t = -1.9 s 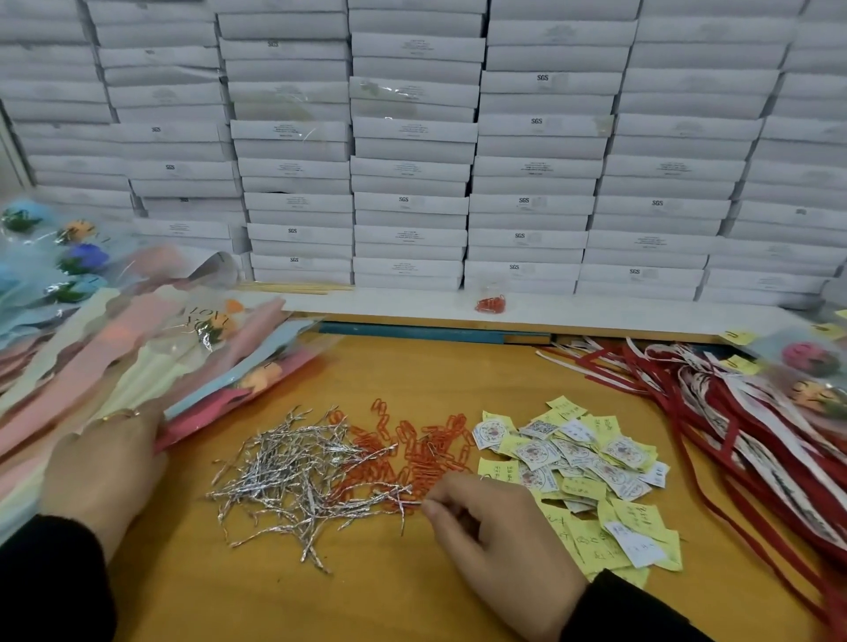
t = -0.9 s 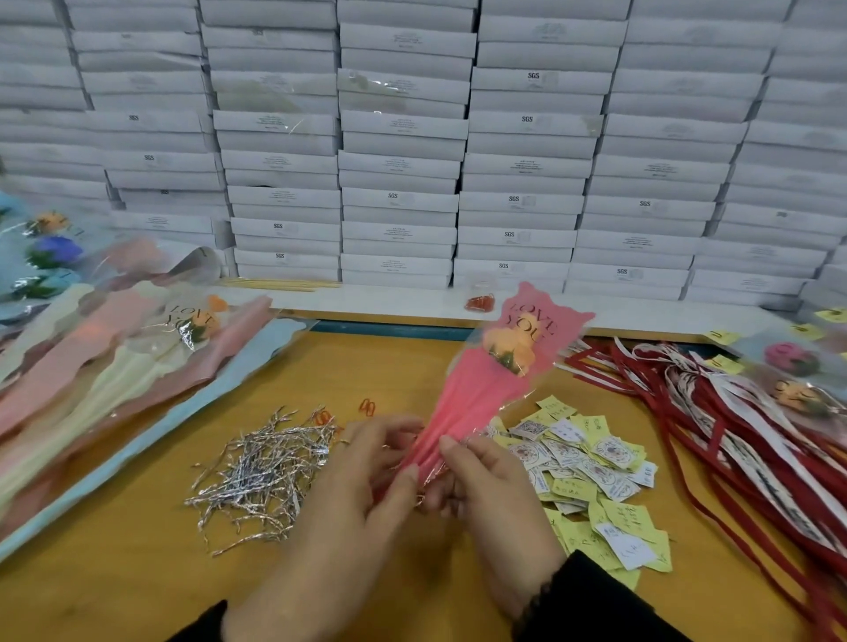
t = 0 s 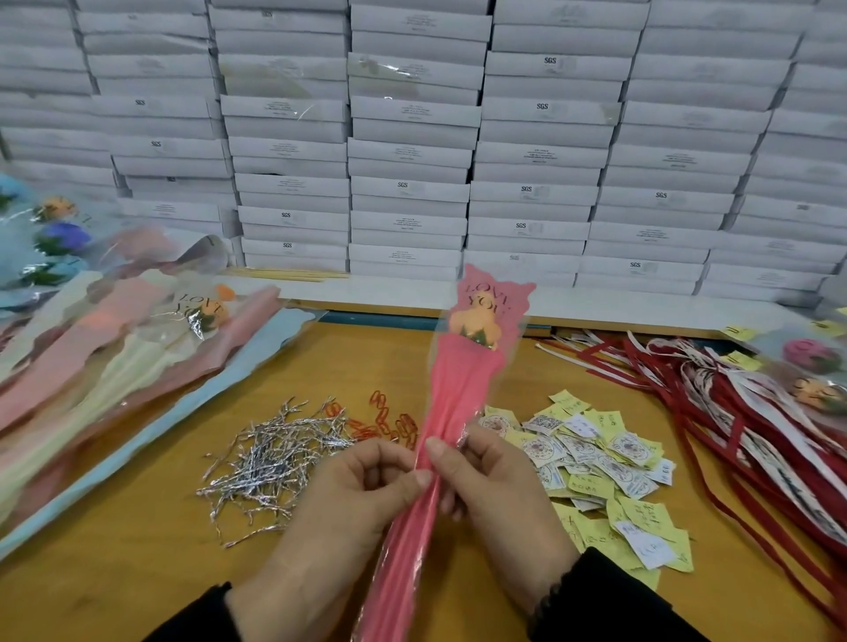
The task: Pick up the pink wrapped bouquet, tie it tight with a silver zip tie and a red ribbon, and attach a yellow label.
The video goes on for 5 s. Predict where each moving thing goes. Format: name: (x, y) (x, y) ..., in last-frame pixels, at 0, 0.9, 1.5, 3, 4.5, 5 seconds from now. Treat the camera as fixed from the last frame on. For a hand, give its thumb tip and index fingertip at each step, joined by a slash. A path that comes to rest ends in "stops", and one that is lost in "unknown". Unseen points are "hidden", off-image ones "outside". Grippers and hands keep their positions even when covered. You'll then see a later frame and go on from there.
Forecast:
pink wrapped flower bouquet: (430, 461) (420, 465) (428, 466) (421, 481) (426, 482) (351, 437)
left hand: (438, 487)/(435, 481) (410, 477)/(399, 468) (412, 465)/(422, 472) (418, 483)/(429, 475) (437, 508)/(428, 491) (365, 444)/(360, 440)
right hand: (425, 441)/(423, 459) (432, 456)/(444, 472) (423, 471)/(413, 464) (425, 472)/(426, 484) (420, 485)/(422, 487) (425, 490)/(412, 483)

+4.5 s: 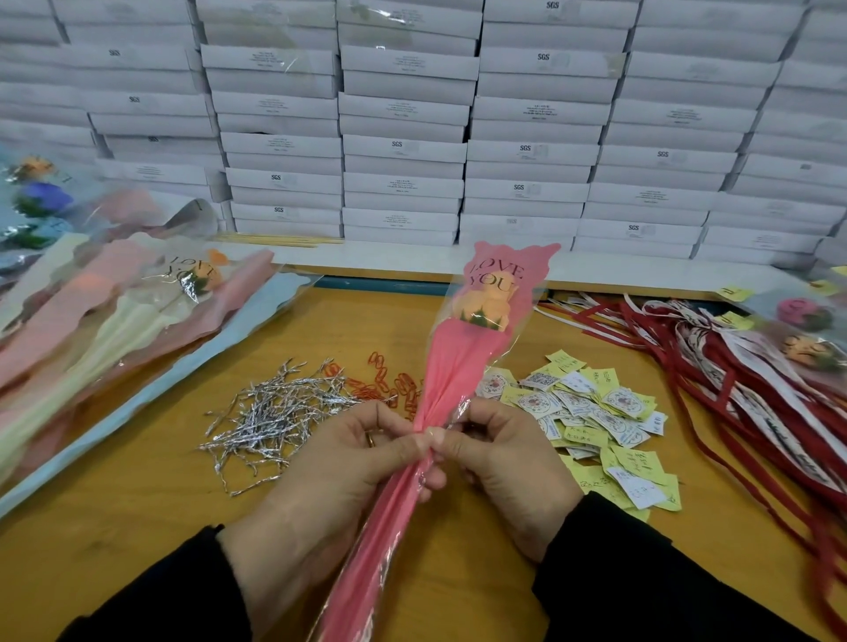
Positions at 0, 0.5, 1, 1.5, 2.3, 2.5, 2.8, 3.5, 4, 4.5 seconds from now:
pink wrapped flower bouquet: (426, 432) (352, 390) (363, 394) (364, 397) (429, 405) (438, 401) (437, 401) (445, 409) stops
silver twist tie: hidden hidden (405, 446) (421, 402) (415, 403) (423, 398) (433, 402) (443, 416) (444, 419) (453, 422)
left hand: (438, 453)/(428, 440) (366, 397)/(360, 392) (376, 401)/(376, 392) (378, 403)/(375, 396) (435, 403)/(436, 416) (434, 396)/(443, 411) (435, 388)/(448, 410) (432, 400)/(450, 427) (436, 406)/(438, 408) (459, 416)/(468, 433)
right hand: (421, 435)/(423, 437) (425, 442)/(412, 435) (417, 429)/(419, 436) (446, 401)/(440, 409) (433, 408)/(428, 417) (440, 407)/(431, 410) (444, 412)/(437, 415) (446, 425)/(445, 421) (449, 421)/(449, 417) (450, 420)/(454, 425)

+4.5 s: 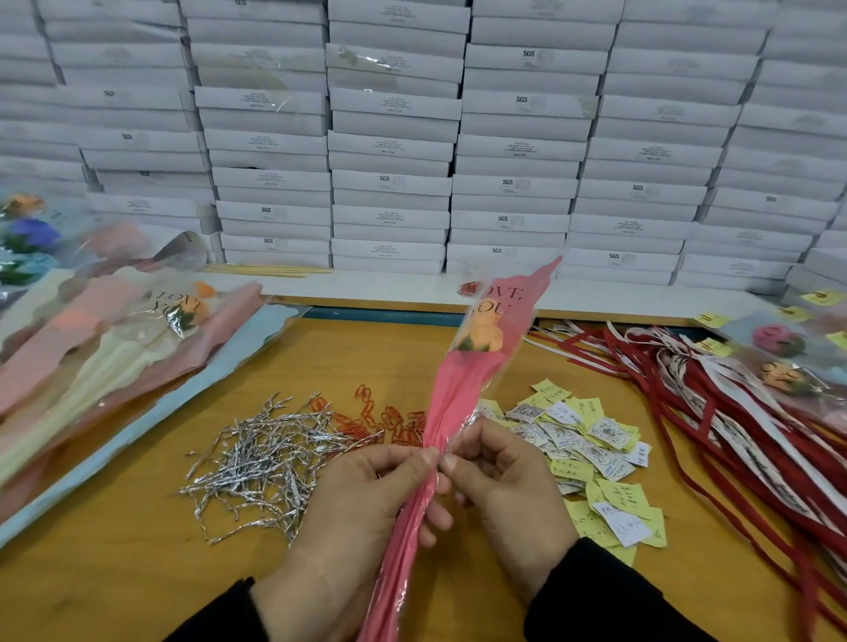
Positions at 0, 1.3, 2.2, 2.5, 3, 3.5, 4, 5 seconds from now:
pink wrapped flower bouquet: (433, 450) (422, 447) (437, 452) (429, 451) (419, 449) (415, 447) (434, 460) (459, 434)
silver twist tie: (438, 461) (437, 461) (442, 467) (436, 466) (422, 461) (420, 457) (439, 472) (464, 441)
left hand: (443, 456)/(452, 473) (430, 442)/(437, 461) (443, 456)/(443, 466) (438, 459)/(441, 471) (425, 451)/(431, 465) (421, 446)/(425, 457) (439, 459)/(440, 473) (461, 435)/(470, 431)
right hand: (435, 458)/(439, 465) (426, 465)/(420, 469) (420, 466)/(419, 465) (431, 445)/(417, 476) (408, 475)/(411, 481) (416, 485)/(438, 507) (660, 440)/(683, 440) (699, 425)/(691, 427)

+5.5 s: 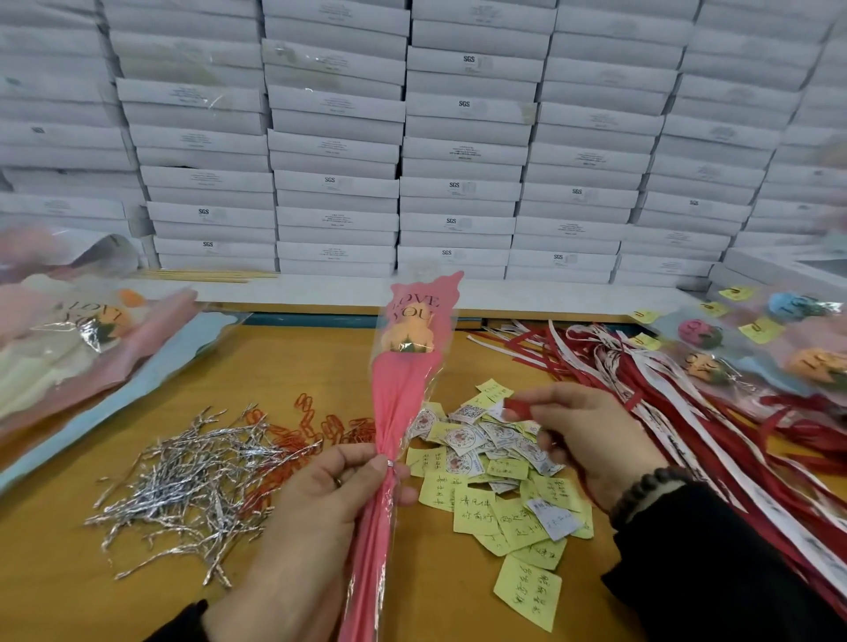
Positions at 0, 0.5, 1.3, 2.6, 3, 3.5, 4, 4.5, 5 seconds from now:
pink wrapped flower bouquet: (386, 457) (387, 462) (343, 435) (411, 481) (409, 504) (413, 493) (409, 497) (408, 503) (400, 510)
silver twist tie: (390, 463) (393, 467) (347, 440) (407, 487) (406, 512) (411, 498) (408, 510) hidden hidden
red ribbon: (519, 409) (415, 463) (392, 440) (387, 474) (377, 476) (387, 494) (378, 469) (401, 484) (416, 523)
left hand: (391, 471)/(395, 454) (396, 473)/(404, 462) (350, 443)/(355, 430) (381, 462)/(382, 439) (360, 433)/(364, 409) (386, 464)/(367, 534) (406, 494)/(413, 496) (422, 514)/(416, 543) (419, 510)/(404, 540)
right hand: (527, 414)/(510, 406) (404, 471)/(404, 456) (423, 465)/(427, 458) (394, 474)/(407, 488) (393, 497)/(410, 448) (397, 483)/(416, 443) (390, 494)/(405, 462) (411, 495)/(406, 474) (447, 471)/(498, 500)

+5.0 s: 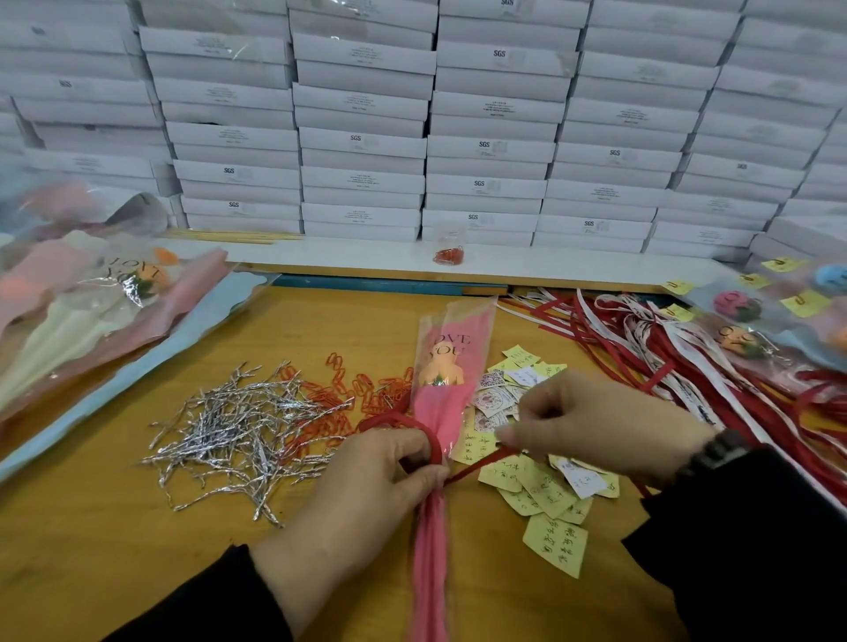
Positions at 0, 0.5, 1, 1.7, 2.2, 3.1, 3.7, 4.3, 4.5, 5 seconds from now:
pink wrapped flower bouquet: (434, 463) (436, 464) (437, 462) (436, 467) (438, 470) (451, 469) (453, 467) (432, 466) (429, 464) (425, 461)
red ribbon: (450, 475) (459, 482) (452, 479) (430, 423) (427, 440) (443, 461) (444, 458) (431, 421) stops
left hand: (452, 464)/(439, 490) (454, 456)/(451, 438) (441, 435)/(452, 363) (438, 443)/(455, 373) (442, 448)/(447, 430) (436, 422)/(421, 441) (432, 462)/(419, 419) (425, 433)/(425, 454) (424, 431)/(417, 460) (427, 421)/(417, 458)
right hand: (481, 428)/(530, 457) (528, 380)/(561, 403) (505, 395)/(514, 419) (417, 422)/(424, 453) (421, 412)/(427, 459) (431, 412)/(430, 453) (435, 410)/(426, 447) (422, 464)/(439, 432) (432, 455)/(444, 428) (438, 439)/(437, 417)

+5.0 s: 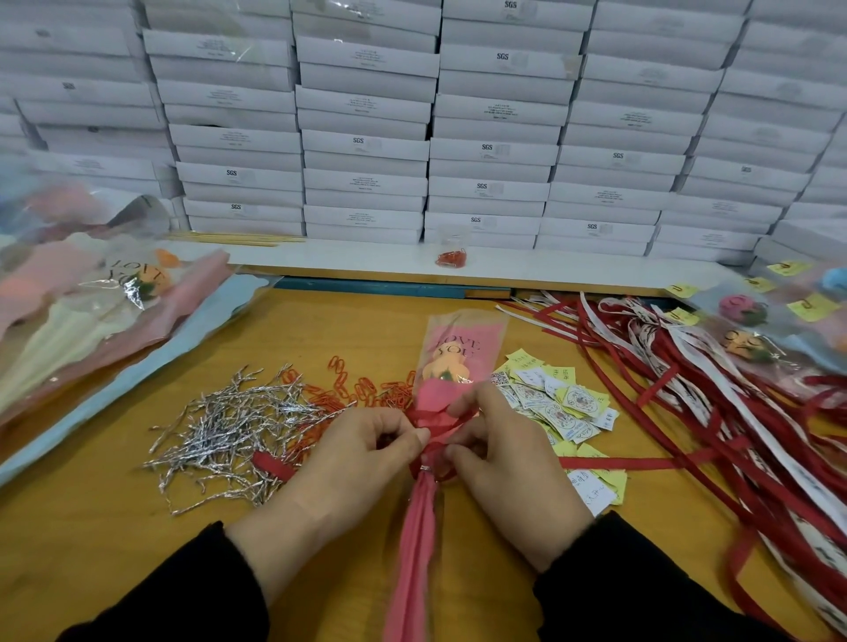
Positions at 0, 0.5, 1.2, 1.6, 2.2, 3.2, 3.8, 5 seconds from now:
red ribbon: (434, 432) (436, 436) (439, 440) (433, 433) (435, 430) (433, 444) (444, 456) (437, 455)
left hand: (431, 426)/(421, 464) (432, 423)/(427, 458) (431, 419)/(419, 454) (424, 417)/(410, 452) (425, 419)/(412, 456) (414, 435)/(404, 441) (381, 431)/(370, 444) (411, 434)/(407, 444)
right hand: (442, 444)/(441, 423) (443, 436)/(429, 434) (432, 454)/(436, 438) (443, 434)/(444, 436) (463, 423)/(484, 422) (458, 445)/(461, 450) (504, 463)/(497, 466) (452, 447)/(468, 469)

